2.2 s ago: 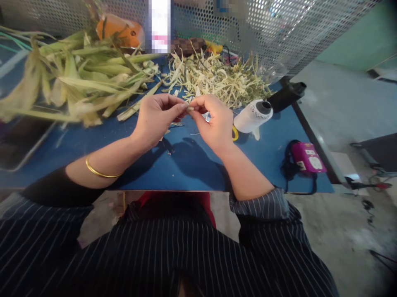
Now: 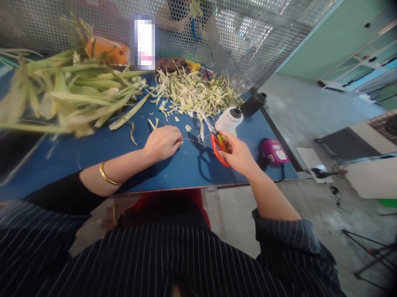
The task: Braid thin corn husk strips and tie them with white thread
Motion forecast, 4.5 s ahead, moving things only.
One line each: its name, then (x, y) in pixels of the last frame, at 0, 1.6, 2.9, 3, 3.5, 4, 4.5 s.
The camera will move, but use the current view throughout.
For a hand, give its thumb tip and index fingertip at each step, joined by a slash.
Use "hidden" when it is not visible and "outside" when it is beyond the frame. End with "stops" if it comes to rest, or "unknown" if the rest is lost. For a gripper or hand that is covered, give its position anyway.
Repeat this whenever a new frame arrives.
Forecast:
scissors with red and yellow handles: (215, 138) (159, 117) (160, 121) (160, 121) (161, 121) (163, 122) (165, 127)
spool of white thread: (229, 121) (229, 121) (229, 121) (229, 121) (229, 121) (227, 120) (220, 124)
small corn husk braid with thread: (182, 141) (167, 110) (169, 114) (169, 114) (169, 114) (170, 116) (173, 121)
left hand: (182, 142)/(180, 145) (171, 110)/(169, 114) (170, 112)/(168, 113) (170, 113)/(168, 114) (171, 113)/(167, 113) (172, 116)/(169, 116) (175, 119)/(172, 120)

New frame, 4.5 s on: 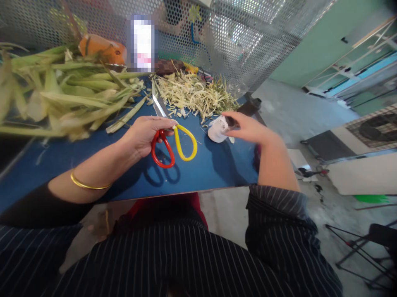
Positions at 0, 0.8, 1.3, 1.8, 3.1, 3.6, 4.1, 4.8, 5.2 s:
scissors with red and yellow handles: (169, 132) (171, 135) (172, 135) (172, 135) (172, 136) (173, 137) (174, 140) stops
spool of white thread: (221, 128) (227, 123) (227, 123) (227, 123) (227, 123) (227, 123) (227, 123) (198, 124) (200, 124)
small corn husk braid with thread: (176, 125) (178, 126) (179, 127) (178, 129) (179, 130) (179, 131) (181, 136) (180, 137) (180, 139)
left hand: (178, 124)/(174, 124) (180, 127)/(176, 127) (179, 130)/(177, 128) (179, 129)/(177, 129) (181, 130)/(177, 129) (181, 131)/(178, 130) (184, 135)/(180, 134) (184, 136)/(180, 136) (183, 137)/(180, 138)
right hand: (224, 133)/(222, 116) (236, 130)/(241, 122) (209, 150)/(207, 143) (228, 136)/(227, 138) (221, 140)/(220, 142) (222, 133)/(227, 135) (226, 127)/(240, 115) (195, 126)/(200, 112) (199, 134)/(205, 119)

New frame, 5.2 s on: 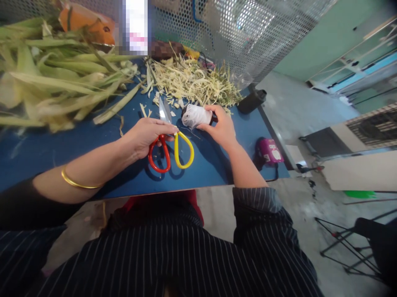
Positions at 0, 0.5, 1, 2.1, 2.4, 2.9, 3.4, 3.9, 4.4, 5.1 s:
scissors with red and yellow handles: (169, 137) (169, 137) (180, 135) (181, 137) (180, 139) (180, 139) (168, 128) (166, 132) (168, 136) (168, 136)
spool of white thread: (198, 116) (197, 118) (200, 124) (197, 126) (196, 124) (197, 123) (199, 122) (202, 120) (197, 121) (194, 119)
small corn husk braid with thread: (176, 133) (177, 133) (186, 133) (188, 137) (188, 136) (187, 135) (178, 120) (177, 122) (179, 124) (176, 122)
left hand: (179, 131)/(176, 131) (180, 131)/(177, 132) (190, 133)/(187, 133) (191, 136)/(188, 138) (190, 136)/(187, 139) (190, 136)/(188, 137) (182, 123)/(179, 123) (181, 123)/(178, 123) (182, 122)/(180, 125) (175, 119)/(172, 123)
right hand: (197, 127)/(205, 112) (202, 125)/(209, 122) (210, 133)/(216, 118) (198, 115)/(203, 121) (203, 112)/(206, 118) (198, 124)/(206, 120) (198, 135)/(207, 116) (202, 136)/(211, 113) (205, 127)/(208, 106) (207, 120)/(202, 122)

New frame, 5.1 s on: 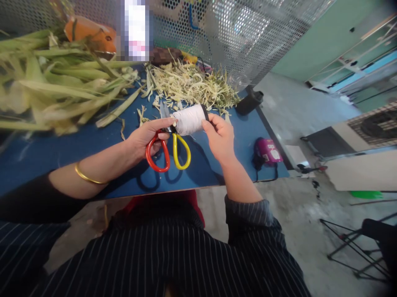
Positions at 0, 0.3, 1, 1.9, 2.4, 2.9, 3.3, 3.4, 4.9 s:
scissors with red and yellow handles: (167, 137) (167, 137) (167, 137) (168, 139) (167, 142) (163, 145) (160, 145) (159, 145) (227, 106)
spool of white thread: (189, 120) (190, 119) (188, 119) (219, 111) (212, 114) stops
small corn husk braid with thread: (174, 124) (173, 123) (173, 122) (179, 128) (180, 133) (179, 133) (179, 133) (179, 134) (186, 130)
left hand: (173, 121)/(171, 124) (175, 120)/(171, 122) (174, 120)/(171, 121) (182, 127)/(181, 128) (184, 133)/(183, 132) (182, 133)/(181, 132) (182, 134)/(181, 133) (181, 133)/(180, 133) (188, 131)/(186, 132)
right hand: (204, 121)/(199, 124) (209, 124)/(199, 119) (215, 122)/(212, 127) (214, 118)/(222, 110) (228, 115)/(231, 103) (164, 90)/(163, 84) (180, 71)/(180, 58) (201, 99)/(201, 97) (218, 115)/(225, 97)

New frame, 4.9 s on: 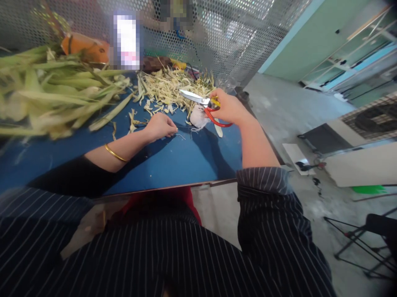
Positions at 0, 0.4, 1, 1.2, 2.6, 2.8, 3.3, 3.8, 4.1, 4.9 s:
scissors with red and yellow handles: (208, 106) (214, 123) (213, 140) (219, 147) (203, 131) (202, 145) (186, 146) stops
small corn husk braid with thread: (176, 130) (175, 127) (179, 126) (178, 125) (174, 130) (168, 127) (141, 132) (137, 125) (133, 116) (145, 120)
left hand: (178, 131)/(176, 133) (178, 129)/(177, 130) (182, 128)/(178, 129) (180, 126)/(176, 126) (177, 130)/(173, 130) (170, 125)/(168, 126) (145, 131)/(144, 131) (141, 124)/(138, 124) (136, 113)/(135, 115) (145, 119)/(144, 122)
right hand: (205, 116)/(211, 98) (209, 126)/(212, 121) (208, 146)/(210, 142) (215, 153)/(213, 151) (196, 123)/(200, 133) (194, 146)/(202, 148) (161, 138)/(157, 127) (153, 113)/(159, 118) (185, 105)/(183, 107) (144, 124)/(147, 126)

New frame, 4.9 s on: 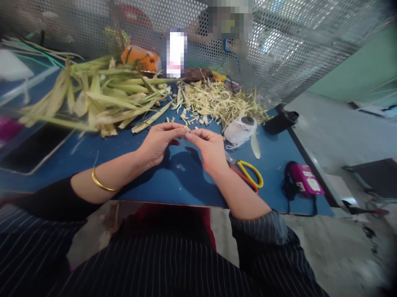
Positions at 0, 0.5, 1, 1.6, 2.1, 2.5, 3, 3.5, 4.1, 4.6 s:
small corn husk braid with thread: (187, 131) (188, 131) (189, 129) (206, 123) (192, 130) (191, 129) (191, 128) (198, 125) (192, 133) (193, 137)
thin forked corn husk strip: (173, 128) (173, 128) (173, 128) (173, 128) (174, 128) (179, 127) (183, 129) (183, 125) (183, 131) (187, 135)
left hand: (189, 130)/(186, 132) (189, 128)/(187, 132) (187, 130)/(187, 131) (165, 127)/(170, 119) (173, 130)/(172, 126) (179, 129)/(174, 132) (184, 130)/(181, 123) (188, 124)/(186, 116) (191, 132)/(192, 131) (193, 138)/(196, 134)
right hand: (186, 135)/(188, 136) (190, 132)/(189, 134) (190, 133)/(191, 133) (213, 122)/(212, 125) (195, 132)/(195, 135) (194, 132)/(194, 134) (193, 132)/(195, 134) (199, 129)/(200, 130) (195, 135)/(196, 137) (195, 138)/(197, 140)

